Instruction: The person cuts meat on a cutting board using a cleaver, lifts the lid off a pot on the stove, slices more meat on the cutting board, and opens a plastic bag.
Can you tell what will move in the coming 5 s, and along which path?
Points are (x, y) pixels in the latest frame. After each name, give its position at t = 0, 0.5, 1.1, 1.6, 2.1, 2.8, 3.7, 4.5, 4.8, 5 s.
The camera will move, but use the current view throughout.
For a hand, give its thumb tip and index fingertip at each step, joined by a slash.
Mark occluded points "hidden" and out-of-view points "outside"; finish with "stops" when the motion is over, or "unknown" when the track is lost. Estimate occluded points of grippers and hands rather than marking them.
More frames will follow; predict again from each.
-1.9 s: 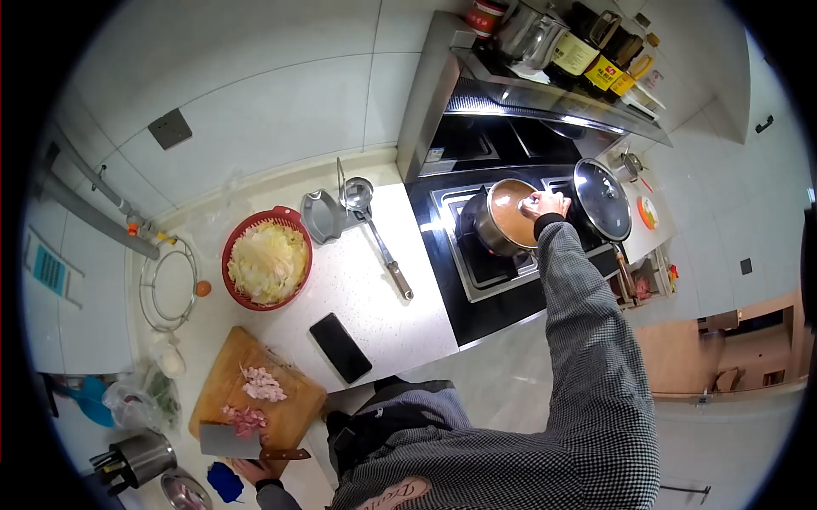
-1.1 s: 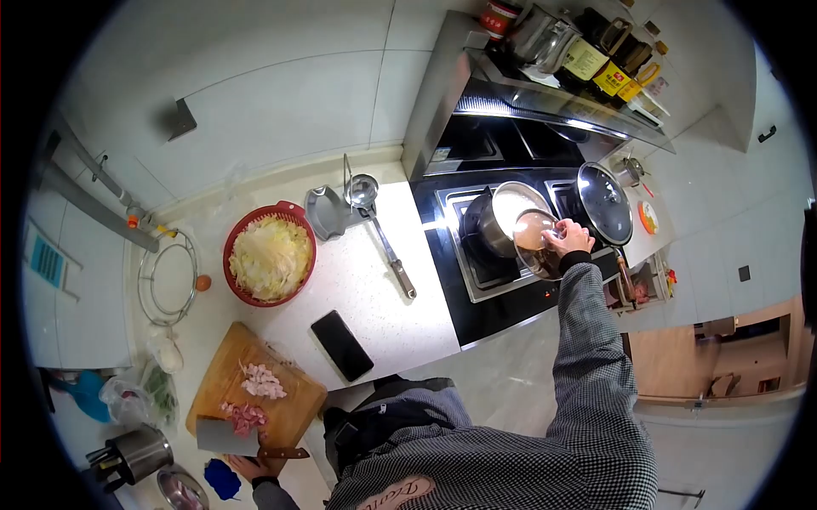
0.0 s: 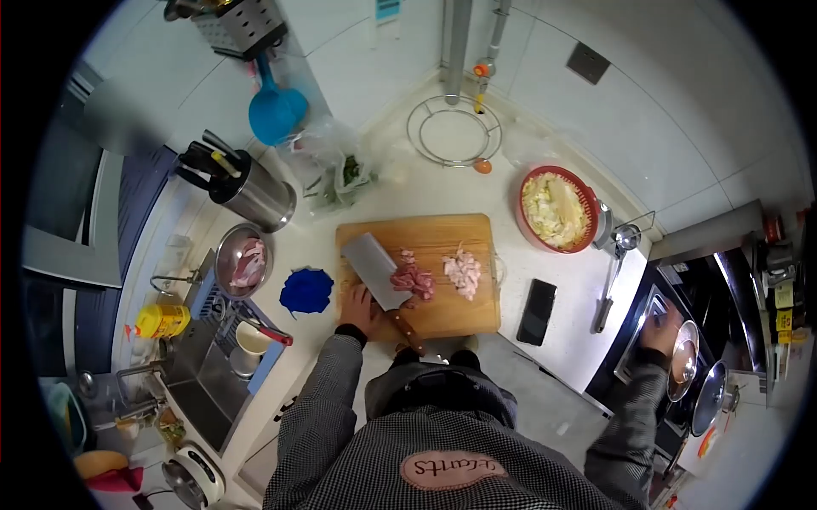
blue cloth: (306, 291) (293, 292) (588, 335) stops
cleaver with wooden handle: (379, 278) (379, 278) (379, 278) (379, 278) (379, 278) (379, 278) (401, 267) (379, 294) (381, 296) (368, 286)
left hand: (378, 312)/(371, 290) (378, 309)/(371, 289) (373, 308)/(367, 285) (365, 307)/(366, 283) (361, 306)/(362, 283) (377, 309)/(373, 286) (370, 304)/(374, 292) stops
right hand: (649, 310)/(668, 300) (302, 300)/(295, 289) (591, 337)/(602, 334) (611, 425)/(606, 425) (605, 421)/(602, 416) (596, 425)/(596, 427) (414, 306)/(405, 317) (404, 331)/(416, 321) (410, 332)/(419, 320) (387, 315)/(396, 305)

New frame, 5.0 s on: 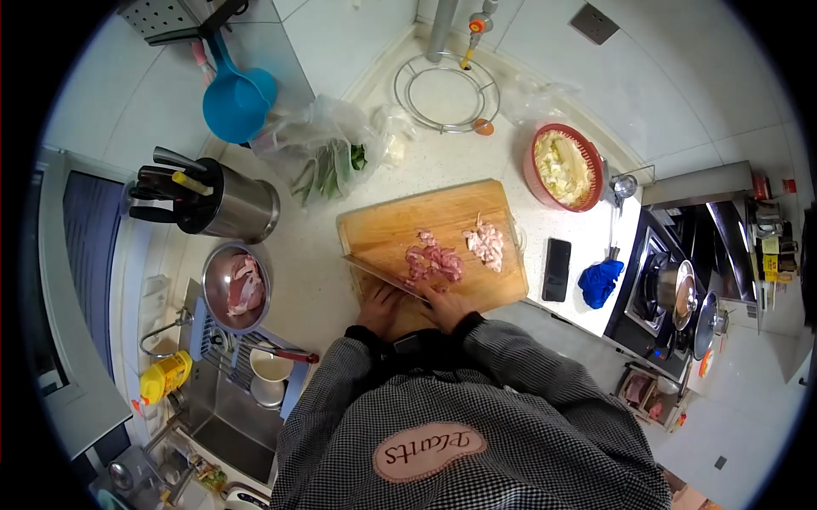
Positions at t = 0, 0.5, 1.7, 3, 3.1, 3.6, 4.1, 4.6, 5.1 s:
cleaver with wooden handle: (391, 280) (414, 273) (399, 289) (397, 273) (402, 282) (376, 277) (405, 280) (390, 257) (384, 272)
right hand: (422, 308)/(428, 295) (446, 306)/(447, 288) (432, 317)/(433, 300) (429, 303)/(429, 287) (436, 312)/(434, 296) (402, 304)/(409, 291) (432, 315)/(440, 300) (414, 291)/(419, 276) (409, 307)/(417, 298)

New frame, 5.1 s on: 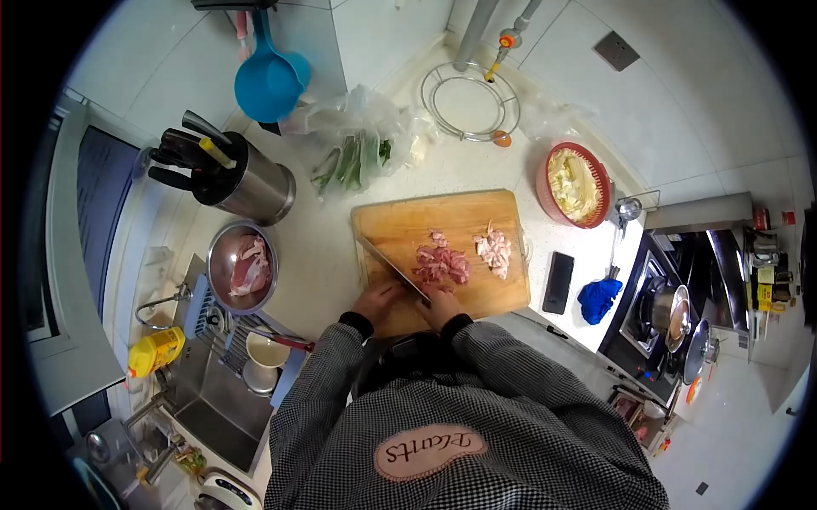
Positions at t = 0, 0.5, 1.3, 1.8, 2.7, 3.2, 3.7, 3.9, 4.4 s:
cleaver with wooden handle: (393, 268) (450, 236) (498, 245) (522, 269) (506, 279) (502, 274) (458, 256) (438, 282) (438, 264)
pile of sliced lean meat: (442, 261) (442, 261) (457, 276) (455, 251) (451, 245) (457, 245) (452, 235) stops
left hand: (393, 299)/(402, 291) (411, 268)/(412, 261) (420, 247)/(432, 245) (452, 268)/(458, 254) (448, 259)/(440, 219) (453, 265)/(461, 223) (372, 290)/(366, 268) (294, 287)/(287, 276) (264, 272)/(244, 259)
right hand: (416, 304)/(423, 296) (461, 277)/(467, 287) (499, 282)/(502, 295) (521, 308)/(523, 320) (512, 317)/(514, 326) (510, 312)/(514, 317) (480, 293)/(485, 286) (465, 311)/(470, 306) (464, 302)/(471, 301)

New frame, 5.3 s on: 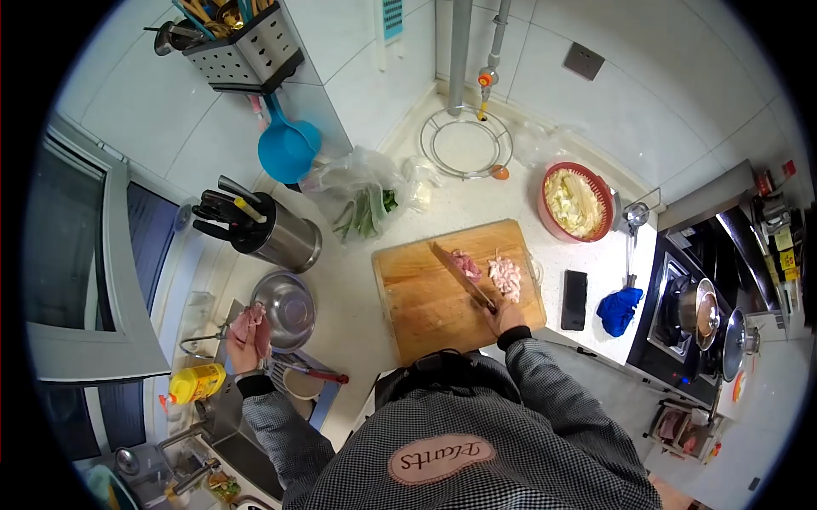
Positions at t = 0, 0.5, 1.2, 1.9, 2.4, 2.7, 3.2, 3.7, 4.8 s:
cleaver with wooden handle: (463, 278) (473, 283) (478, 292) (459, 300) (441, 296) (437, 281) (436, 295) (441, 281) (441, 290)
large chunk of raw pork: (251, 330) (414, 317) (420, 307) stops
left hand: (251, 321)/(246, 313) (416, 296)/(415, 299) (419, 295)/(416, 288) (440, 315)/(439, 297) (434, 316)/(437, 301) stops
right hand: (484, 309)/(492, 305) (491, 319)/(497, 318) (494, 327)/(501, 331) (483, 332)/(485, 318) (462, 324)/(466, 313) (456, 306)/(461, 295) (456, 319)/(461, 312) (463, 308)/(465, 293) (469, 316)/(472, 309)

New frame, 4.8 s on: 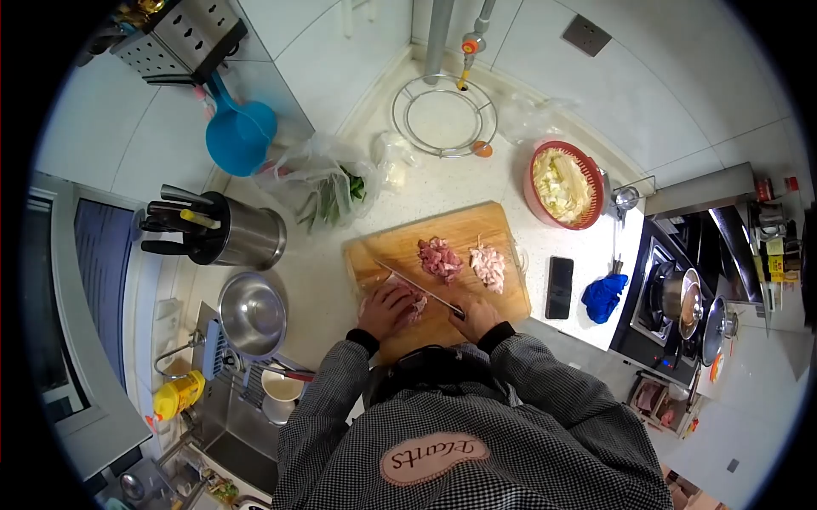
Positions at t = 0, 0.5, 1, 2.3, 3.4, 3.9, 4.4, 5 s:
cleaver with wooden handle: (420, 287) (380, 275) (421, 271) (405, 282) (377, 281) (414, 252) (422, 293) (420, 270)
right hand: (451, 315)/(454, 306) (413, 300)/(416, 291) (451, 305)/(454, 293) (433, 306)/(438, 298) (415, 303)/(412, 281) (439, 278)/(444, 276) (449, 321)/(453, 320) (444, 299)/(448, 295)

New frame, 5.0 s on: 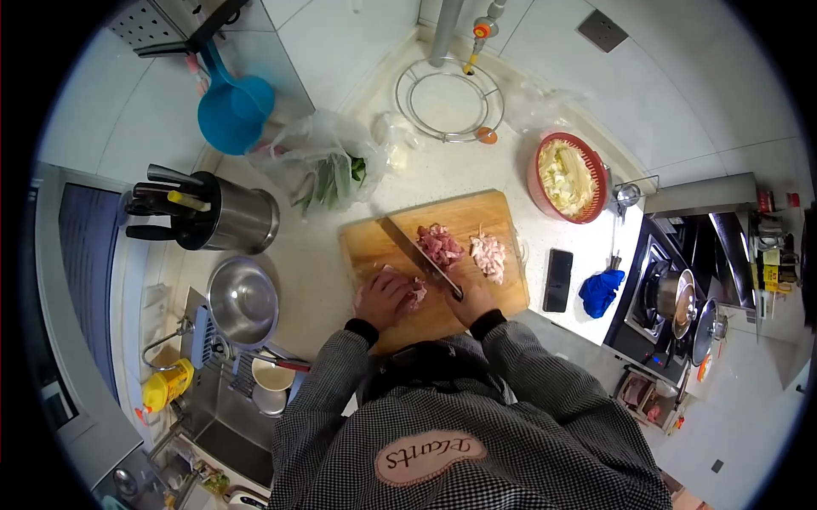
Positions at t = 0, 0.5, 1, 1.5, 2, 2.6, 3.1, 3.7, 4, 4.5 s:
cleaver with wooden handle: (420, 258) (414, 275) (427, 266) (413, 272) (427, 260) (410, 262) (437, 279) (439, 303) (452, 298) (511, 291)
large chunk of raw pork: (396, 292) (392, 290) (395, 289) (392, 291) (397, 292) (394, 293) (392, 299) (254, 318) (263, 323) (263, 323)
left hand: (409, 300)/(409, 288) (411, 301)/(408, 289) (413, 303)/(411, 289) (414, 301)/(410, 292) (411, 302)/(410, 291) (410, 305)/(407, 293) (392, 308)/(387, 288) (254, 320)/(243, 308) (336, 292)/(331, 276) (453, 266)/(449, 229)
right hand: (445, 289)/(448, 285) (435, 304)/(441, 302) (452, 303)/(457, 301) (431, 301)/(438, 303) (448, 293)/(454, 287) (437, 291)/(441, 285) (468, 307)/(473, 302) (477, 326)/(483, 311) (486, 332)/(493, 321) (517, 335)/(524, 339)

